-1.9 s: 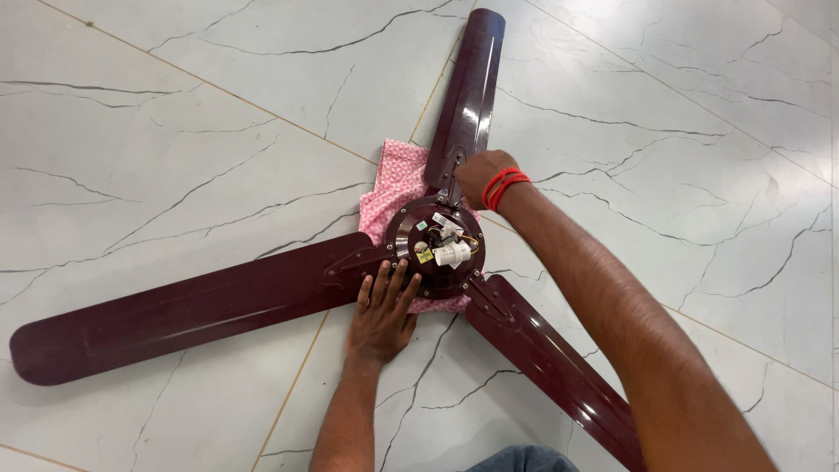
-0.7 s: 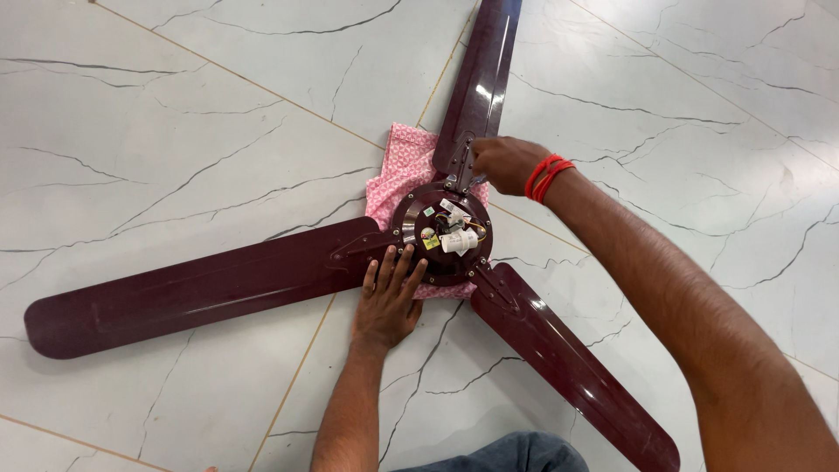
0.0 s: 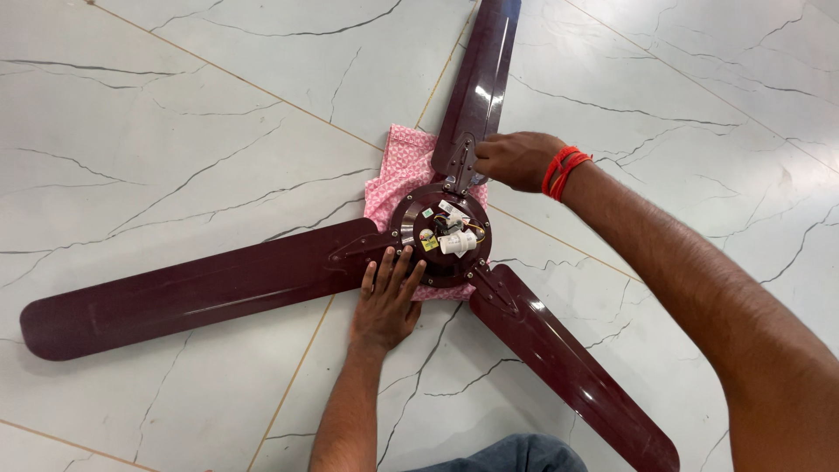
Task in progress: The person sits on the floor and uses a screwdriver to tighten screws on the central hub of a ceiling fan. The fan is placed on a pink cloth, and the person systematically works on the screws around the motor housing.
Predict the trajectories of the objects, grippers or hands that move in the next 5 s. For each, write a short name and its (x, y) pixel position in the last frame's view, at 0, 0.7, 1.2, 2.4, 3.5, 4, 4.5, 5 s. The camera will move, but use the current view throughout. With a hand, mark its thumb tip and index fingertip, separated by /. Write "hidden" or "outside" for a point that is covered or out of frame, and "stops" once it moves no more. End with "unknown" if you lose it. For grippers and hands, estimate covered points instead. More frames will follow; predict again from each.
right hand: (496, 168)/(490, 169) (487, 173)/(513, 177) (491, 189)/(506, 189) (483, 193)/(495, 181) (483, 180)/(489, 183) (495, 181)/(499, 185) (494, 188)/(491, 189) (480, 186)/(491, 180)

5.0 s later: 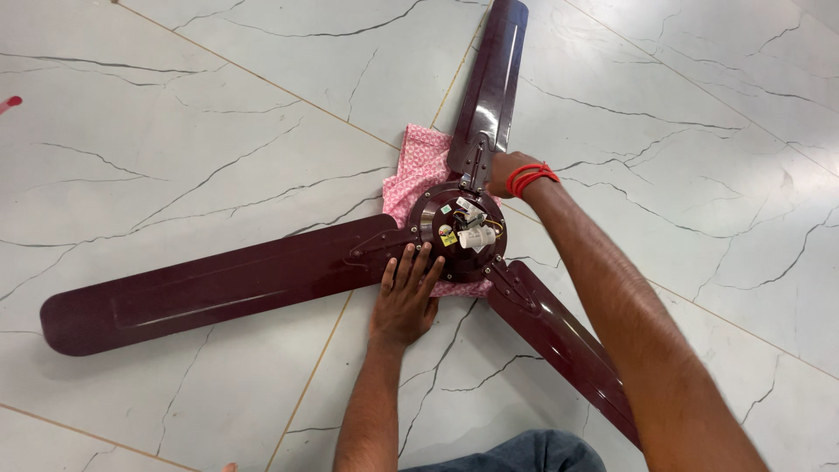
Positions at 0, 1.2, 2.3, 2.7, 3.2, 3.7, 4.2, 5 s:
right hand: (492, 187)/(503, 181) (491, 184)/(507, 183) (495, 173)/(505, 178) (496, 177)/(505, 181) (485, 180)/(490, 173) (493, 180)/(503, 175) (478, 180)/(484, 168) (510, 174)/(503, 176)

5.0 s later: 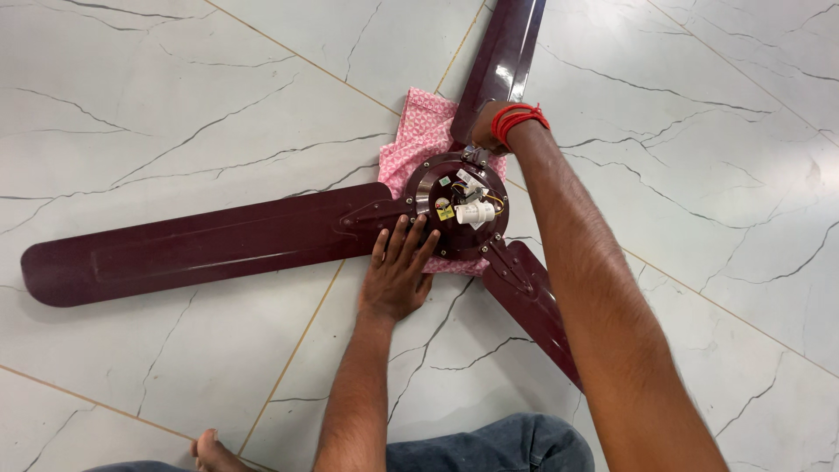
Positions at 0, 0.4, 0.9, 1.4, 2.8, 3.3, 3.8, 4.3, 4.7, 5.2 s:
screwdriver with clear handle and red cap: (473, 151) (471, 150) (481, 147) (486, 152) (491, 147) (546, 224) (546, 229) (549, 244) (543, 243) (538, 241)
right hand: (514, 146)/(506, 148) (485, 138)/(484, 129) (502, 137)/(510, 141) (489, 148)/(512, 155) (494, 143)/(506, 147) (545, 223)/(550, 212) (543, 227)/(560, 213) (544, 247)/(556, 235) (545, 245)/(559, 223) (538, 244)/(555, 220)

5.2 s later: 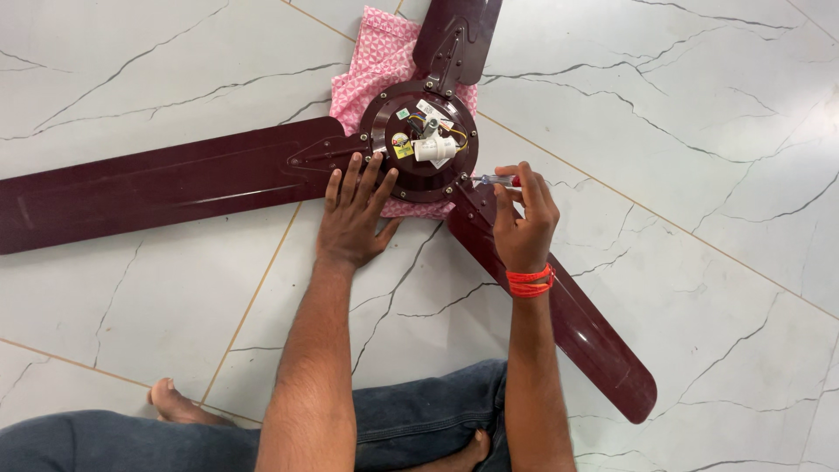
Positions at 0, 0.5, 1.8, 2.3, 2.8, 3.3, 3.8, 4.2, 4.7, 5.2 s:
screwdriver with clear handle and red cap: (497, 180) (492, 172) (484, 169) (473, 178) (478, 183) (470, 183) (472, 183) (474, 183) (479, 177) (471, 183)
right hand: (499, 184)/(514, 155) (482, 168)/(503, 154) (489, 175)/(491, 157) (497, 169)/(509, 172) (481, 185)/(509, 197) (497, 186)/(507, 187) (492, 184)/(499, 189) (477, 185)/(507, 190) (482, 175)/(515, 179) (476, 184)/(496, 184)

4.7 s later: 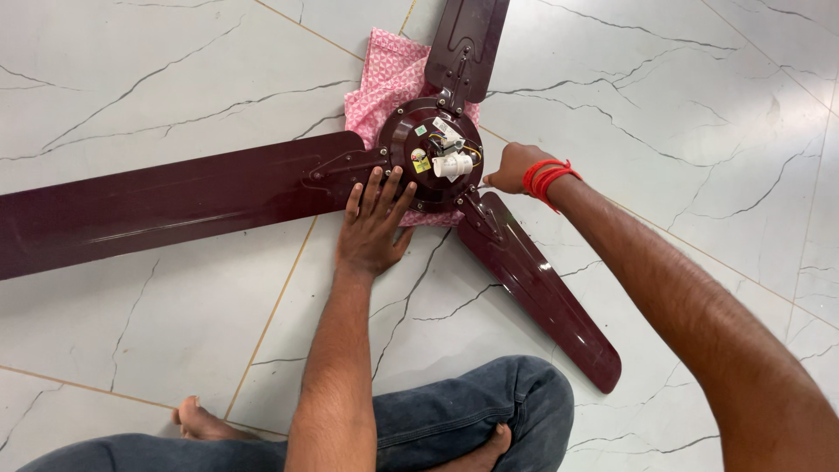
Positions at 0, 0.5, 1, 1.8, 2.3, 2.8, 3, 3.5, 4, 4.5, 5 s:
screwdriver with clear handle and red cap: (482, 185) (478, 192) (473, 200) (475, 191) (473, 195) (471, 200) (471, 201) (465, 198) (463, 200) (460, 203) (454, 206)
left hand: (413, 228)/(414, 183) (411, 228)/(411, 180) (411, 230)/(412, 180) (412, 231)/(413, 181) (411, 229)/(414, 182) (413, 227)/(413, 182) (412, 227)/(412, 183) (409, 226)/(409, 180) (407, 225)/(406, 180) (401, 225)/(403, 178) (400, 224)/(399, 174)
right hand: (486, 184)/(515, 186) (485, 192)/(502, 191) (479, 209)/(501, 210) (493, 199)/(501, 202) (492, 206)/(499, 211) (474, 206)/(493, 207) (475, 202)/(499, 210) (481, 217)/(490, 218) (483, 209)/(488, 211) (459, 211)/(474, 221) (455, 213)/(459, 201)

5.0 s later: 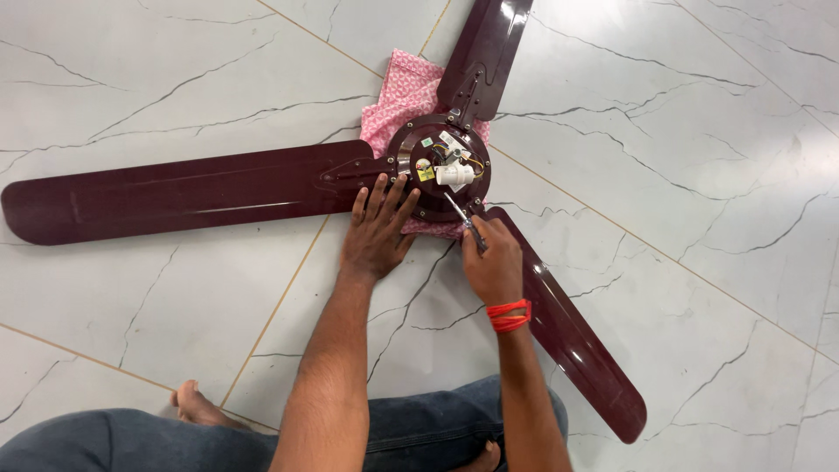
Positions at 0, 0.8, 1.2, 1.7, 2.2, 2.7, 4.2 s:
screwdriver with clear handle and red cap: (467, 222) (459, 196) (454, 201) (461, 201) (490, 195) stops
white cylindrical fan capacitor: (455, 174) (459, 168) (447, 169) (439, 166) stops
left hand: (416, 237)/(416, 189) (415, 234)/(416, 187) (414, 233)/(414, 185) (413, 235)/(414, 184) (416, 233)/(417, 184) (463, 222)/(443, 160) (447, 194)/(434, 155)
right hand: (467, 229)/(472, 217) (452, 199)/(459, 192) (447, 203)/(454, 195) (454, 202)/(462, 193) (488, 197)/(494, 189) stops

